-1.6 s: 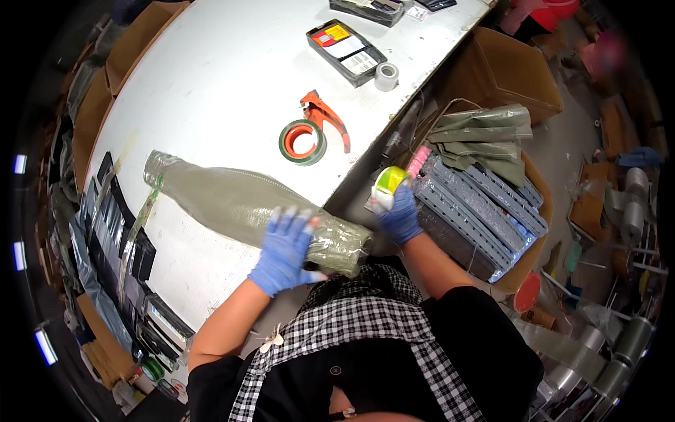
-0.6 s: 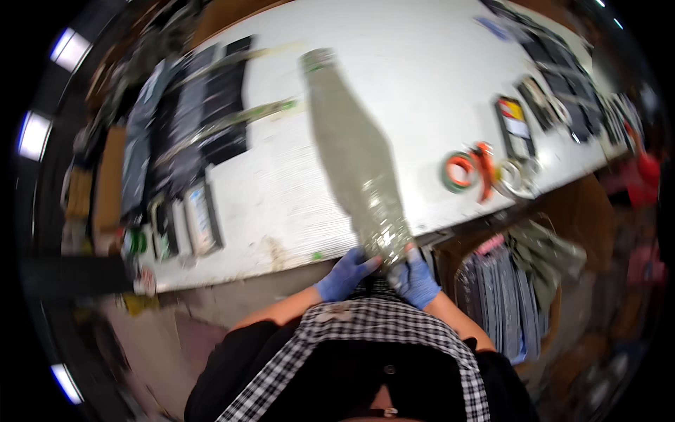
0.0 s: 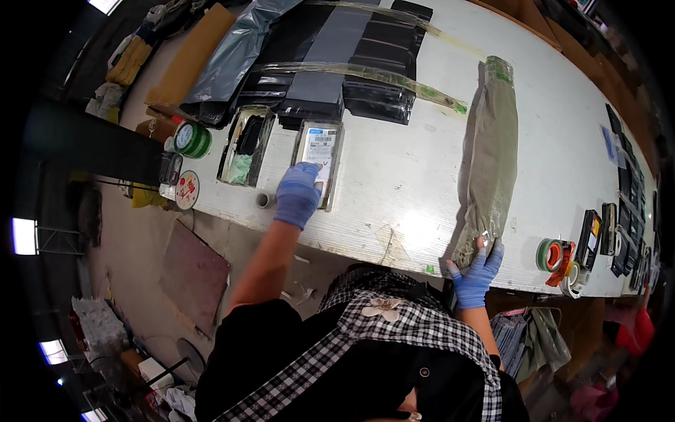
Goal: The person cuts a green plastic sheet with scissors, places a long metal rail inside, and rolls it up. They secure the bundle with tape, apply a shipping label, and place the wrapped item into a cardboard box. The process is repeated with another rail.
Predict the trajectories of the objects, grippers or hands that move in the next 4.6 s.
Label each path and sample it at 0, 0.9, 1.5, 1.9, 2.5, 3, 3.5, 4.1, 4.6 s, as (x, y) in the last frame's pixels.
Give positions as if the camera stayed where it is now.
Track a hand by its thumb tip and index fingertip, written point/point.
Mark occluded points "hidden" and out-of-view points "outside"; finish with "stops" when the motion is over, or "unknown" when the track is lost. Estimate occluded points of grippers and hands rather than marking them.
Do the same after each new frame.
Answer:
white shipping label: (319, 151) (431, 167) (550, 235) (547, 242) (542, 251) (519, 241) (564, 194) (501, 159) (513, 146)
left hand: (321, 182)/(320, 168) (388, 207)/(389, 201) (480, 247)/(480, 244) (479, 256)/(479, 254) (481, 265)/(476, 264) (474, 259)/(475, 255) (311, 260)/(311, 250) (372, 261)/(370, 253) (470, 188)/(473, 191)
right hand: (447, 262)/(479, 239) (463, 260)/(465, 233) (514, 237)/(507, 224) (513, 243)/(504, 230) (505, 247)/(495, 234) (484, 264)/(487, 253) (565, 210)/(566, 209) (478, 134)/(494, 110) (463, 256)/(495, 240)

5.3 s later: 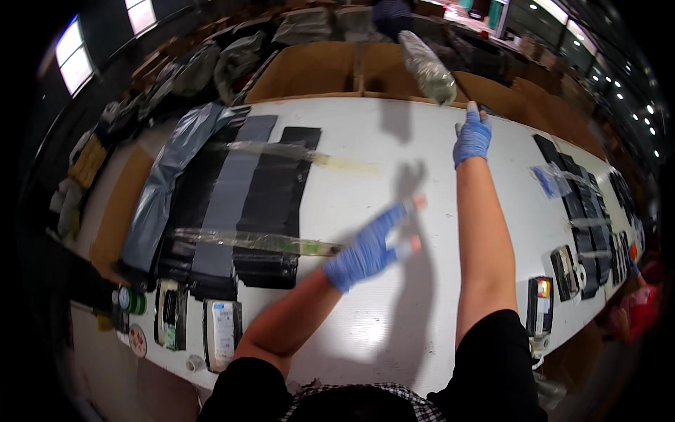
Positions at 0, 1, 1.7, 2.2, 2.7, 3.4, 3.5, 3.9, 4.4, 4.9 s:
white tape dispenser with yellowish tape: (538, 351) (538, 351) (538, 351) (538, 351) (538, 351) (538, 351) (538, 351) (538, 351) (538, 351) (533, 372)
plastic-wrapped gray metal rail bundle: hidden hidden hidden outside outside outside outside (431, 334) (378, 324) (417, 352)
left hand: (412, 246)/(414, 206) (339, 402)/(344, 392) (403, 411)/(420, 384) (443, 387)/(468, 367) (432, 385)/(460, 363) outside outside (415, 414)/(415, 375) (394, 336)/(370, 321) (418, 414)/(405, 405)
right hand: (465, 109)/(474, 113) (402, 385)/(412, 365) (426, 409)/(442, 396) outside (459, 414)/(476, 404) outside outside outside outside/(516, 419) (520, 375)/(525, 367)

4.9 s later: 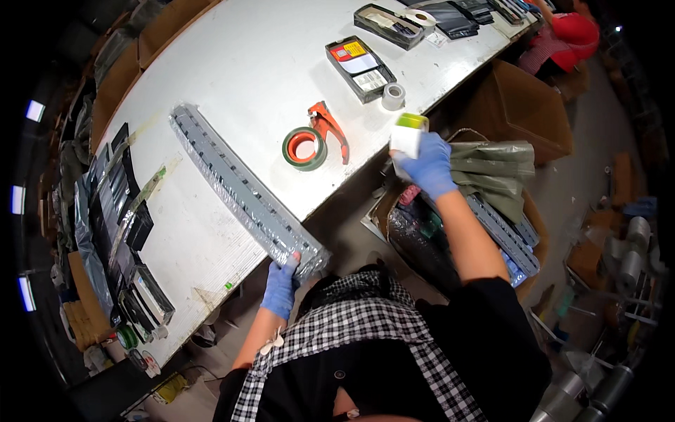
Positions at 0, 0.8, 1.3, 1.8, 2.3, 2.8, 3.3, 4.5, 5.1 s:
white tape dispenser with yellowish tape: (407, 137) (341, 279) (358, 215) (293, 282) (298, 279) (358, 206) (368, 236) (374, 282) (349, 293)
plastic-wrapped gray metal rail bundle: (245, 193) (251, 193) (251, 193) (255, 180) (253, 182) (247, 192) (250, 189) (232, 188) (251, 205)
left hand: (292, 255)/(289, 252) (308, 301)/(308, 302) (305, 271)/(304, 271) (292, 230)/(317, 204) (294, 234)/(318, 210) (288, 246)/(304, 227) (337, 283)/(341, 269) (158, 108)/(162, 107) (321, 320)/(321, 311)
right hand: (400, 152)/(404, 140) (376, 257)/(372, 238) (372, 193)/(365, 193) (303, 288)/(293, 269) (328, 269)/(304, 257) (342, 211)/(374, 197) (356, 234)/(370, 228) (410, 269)/(406, 250) (384, 264)/(372, 256)

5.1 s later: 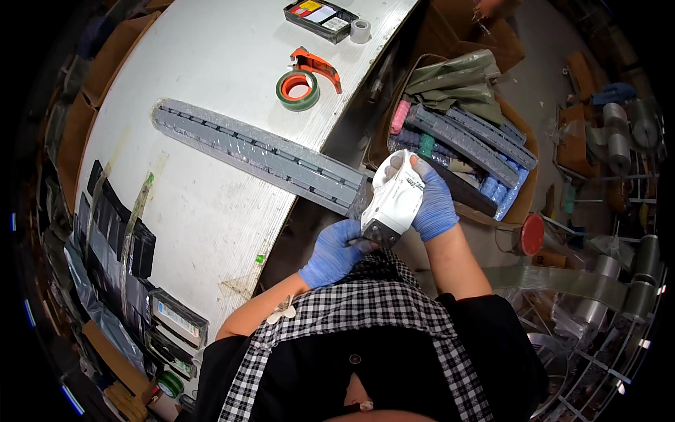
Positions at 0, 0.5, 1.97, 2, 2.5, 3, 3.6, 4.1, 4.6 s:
white tape dispenser with yellowish tape: (394, 197) (371, 150) (354, 247) (369, 227) (345, 238) (391, 126) (347, 52) stops
plastic-wrapped gray metal rail bundle: (262, 156) (262, 156) (262, 142) (262, 143) (269, 139) (265, 149) (258, 139) (227, 126) (227, 120)
long green plastic sleeve: (454, 76) (454, 76) (454, 76) (454, 76) (454, 76) (454, 76) (454, 76) (454, 76) (465, 86)
left hand: (376, 243)/(372, 235) (339, 220)/(343, 227) (312, 183)/(327, 142) (310, 185)/(325, 144) (316, 184)/(333, 141) (316, 195)/(331, 153) (373, 191)/(384, 181) (299, 175)/(257, 161) (272, 166)/(248, 173)
right hand: (415, 158)/(400, 156) (380, 121)/(372, 122) (362, 285)/(340, 234) (386, 249)/(360, 202) (366, 247)/(338, 220) (368, 143)/(394, 118) (345, 73)/(342, 62) (338, 142)/(326, 155) (455, 90)/(462, 106)

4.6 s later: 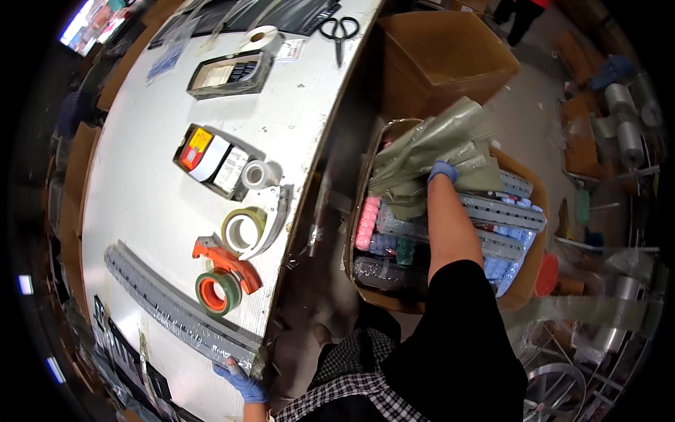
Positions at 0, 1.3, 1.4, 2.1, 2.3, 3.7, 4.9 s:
plastic-wrapped gray metal rail bundle: (177, 314) (177, 320) (174, 315) (184, 307) (172, 302) stops
long green plastic sleeve: (432, 148) (436, 151) (441, 147) (423, 224) outside (124, 341) (108, 350)
left hand: (229, 368)/(216, 360) (234, 355)/(217, 361) (237, 355)/(216, 361) (220, 347)/(192, 351) (136, 385)/(173, 365) (107, 328)/(105, 332) (243, 384)/(212, 368)
right hand: (420, 158)/(433, 171) (382, 163)/(382, 138) (387, 159)/(386, 143) (401, 303)/(387, 260) outside (184, 384)/(163, 345) (185, 372)/(173, 354)

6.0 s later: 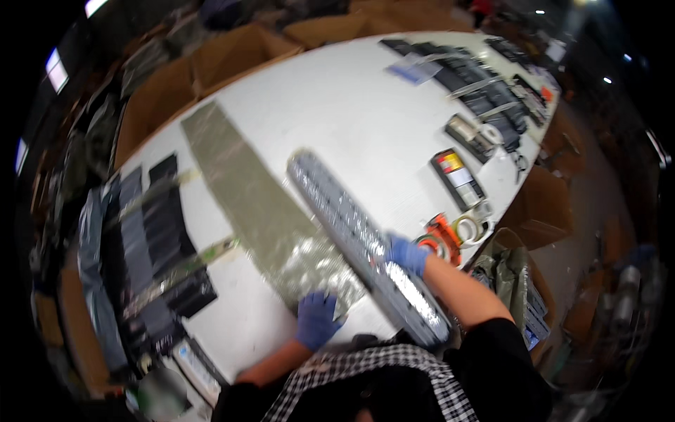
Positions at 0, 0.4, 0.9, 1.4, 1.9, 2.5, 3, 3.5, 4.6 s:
plastic-wrapped gray metal rail bundle: (364, 245) (405, 322) (424, 356) (428, 367) (410, 366) (412, 369) (415, 362) (403, 353) hidden
long green plastic sleeve: (264, 216) (258, 228) (279, 250) (276, 240) (281, 247) (291, 248) (311, 273) (287, 249) (295, 265)
left hand: (343, 318)/(332, 294) (349, 332)/(341, 322) (351, 349)/(348, 342) (330, 317)/(322, 311) (334, 322)/(333, 320) (341, 319)/(339, 318) (357, 337)/(356, 331) (328, 330)/(312, 321) (339, 379)/(337, 376)
right hand: (369, 266)/(381, 235) (449, 385)/(433, 348) (468, 396)/(448, 365) (475, 402)/(457, 374) (465, 396)/(441, 373) (467, 402)/(452, 375) (469, 397)/(445, 375) (454, 388)/(431, 365) (394, 361)/(383, 355)

